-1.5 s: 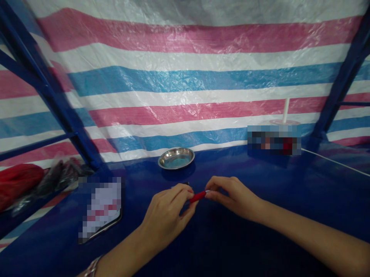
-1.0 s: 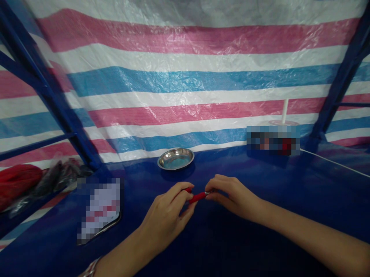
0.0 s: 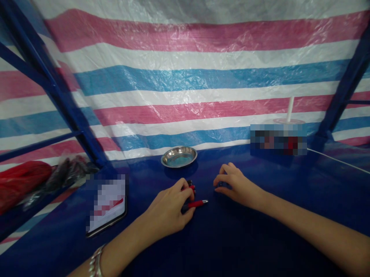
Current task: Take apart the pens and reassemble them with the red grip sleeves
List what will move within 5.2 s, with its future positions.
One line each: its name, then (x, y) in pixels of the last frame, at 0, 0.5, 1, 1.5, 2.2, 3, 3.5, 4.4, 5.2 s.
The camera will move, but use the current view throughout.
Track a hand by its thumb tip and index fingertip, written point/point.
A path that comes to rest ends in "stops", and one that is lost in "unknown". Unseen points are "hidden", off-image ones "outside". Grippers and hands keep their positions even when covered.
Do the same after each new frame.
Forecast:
pen with red grip: hidden (188, 194) (188, 196) (200, 192) (202, 192) (201, 192) (201, 192) (201, 193) (196, 199)
silver pen tip: hidden hidden (214, 182) (211, 188) (213, 190) (210, 189) (211, 188) (211, 190) (205, 196)
left hand: (193, 209)/(193, 204) (186, 196)/(185, 193) (183, 200)/(181, 200) (194, 198)/(193, 199) (194, 196)/(195, 194) (196, 198)/(195, 198) (195, 197)/(195, 198) (195, 197)/(194, 197) (190, 193)/(189, 193)
right hand: (217, 189)/(214, 187) (218, 188)/(216, 188) (216, 183)/(214, 182) (212, 190)/(210, 190) (212, 193)/(212, 192) (211, 191)/(210, 194) (210, 188)/(210, 190) (212, 190)/(212, 194) (220, 184)/(217, 180)

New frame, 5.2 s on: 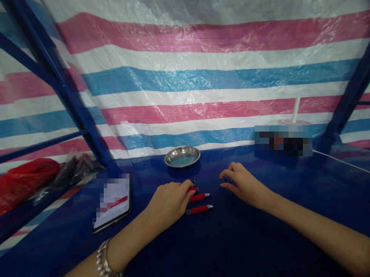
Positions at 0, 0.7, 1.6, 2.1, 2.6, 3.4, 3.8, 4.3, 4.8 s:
pen with red grip: (193, 190) (192, 190) (204, 190) (206, 189) (206, 189) (205, 188) (205, 188) (196, 195) (196, 195)
silver pen tip: hidden (218, 184) (216, 187) (218, 185) (216, 185) (215, 183) (215, 186) (206, 192) (206, 192)
left hand: (193, 192)/(193, 192) (186, 195)/(186, 192) (196, 194)/(197, 192) (196, 193)/(198, 193) (197, 194)/(199, 193) (198, 195)/(197, 196) (197, 195)/(198, 194) (189, 192)/(191, 191) (182, 188)/(185, 185)
right hand: (224, 184)/(220, 179) (221, 186)/(216, 185) (214, 192)/(216, 188) (214, 191)/(217, 187) (214, 190)/(216, 188) (213, 187)/(212, 182) (215, 187)/(215, 190) (223, 172)/(222, 171) (224, 178)/(225, 175)

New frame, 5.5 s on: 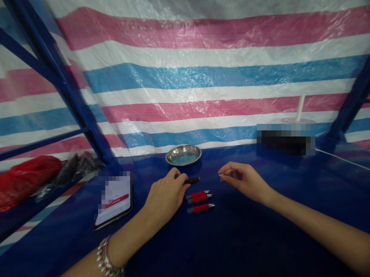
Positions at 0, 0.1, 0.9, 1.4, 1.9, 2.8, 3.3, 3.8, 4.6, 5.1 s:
pen with black grip: (193, 181) (201, 184) (207, 189) (207, 190) (206, 189) (207, 190) (207, 189) (194, 181) (195, 187) hidden
pen with black grip: (190, 180) (190, 180) (190, 180) (190, 180) (190, 180) (190, 180) (190, 180) (193, 178) (196, 176) (207, 184)
silver pen tip: (221, 175) (219, 179) (218, 186) (218, 186) (217, 185) (217, 187) (217, 188) (202, 179) (203, 184) hidden
left hand: (187, 186)/(188, 183) (194, 188)/(195, 185) (199, 194)/(202, 194) (200, 193)/(200, 193) (200, 194)/(200, 193) (200, 193)/(201, 193) (200, 192)/(201, 190) (187, 185)/(187, 183) (189, 181)/(190, 180) (197, 190)/(200, 187)
right hand: (221, 178)/(219, 175) (218, 183)/(218, 179) (215, 192)/(216, 188) (215, 191)/(214, 181) (214, 192)/(213, 182) (218, 190)/(219, 194) (216, 188)/(221, 196) (225, 174)/(226, 176) (222, 179)/(222, 178) (218, 186)/(217, 181)

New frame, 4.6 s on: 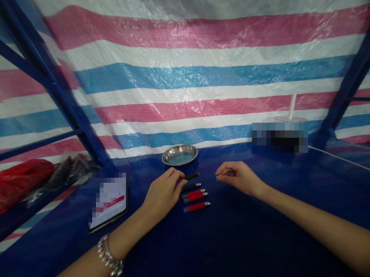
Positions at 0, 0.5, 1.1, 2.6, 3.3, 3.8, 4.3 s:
pen with black grip: (191, 176) (201, 184) (203, 186) stops
silver pen tip: (217, 175) (213, 180) (214, 182) (213, 181) (213, 183) (213, 182) (214, 185)
left hand: (185, 181)/(185, 180) (193, 190)/(195, 187) (194, 192)/(197, 190) stops
right hand: (217, 178)/(217, 177) (212, 185)/(212, 180) (212, 185)/(212, 184) (212, 182)/(216, 192) (213, 184)/(215, 191) (212, 187)/(210, 182) (214, 183)/(215, 188)

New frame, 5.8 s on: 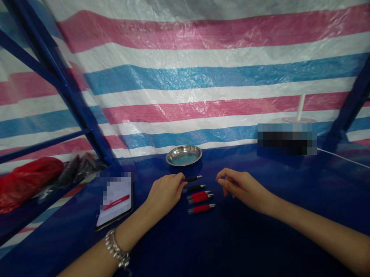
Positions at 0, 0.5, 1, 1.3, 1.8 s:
pen with red grip: (202, 209) (202, 209) (210, 217) (207, 207) (209, 198)
left hand: (184, 182)/(184, 182) (199, 195)/(196, 196) (203, 222)/(198, 214) (201, 213)/(199, 214) (206, 204)/(203, 204)
right hand: (220, 181)/(217, 183) (219, 195)/(218, 197) (218, 195)/(217, 197) (216, 194)/(218, 199) (217, 190)/(222, 200)

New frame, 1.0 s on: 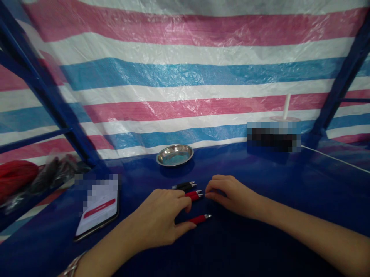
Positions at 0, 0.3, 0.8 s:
pen with red grip: (198, 220) (196, 210) (198, 200)
left hand: (192, 225)/(187, 217) (190, 216)/(187, 217) (194, 207)/(192, 207)

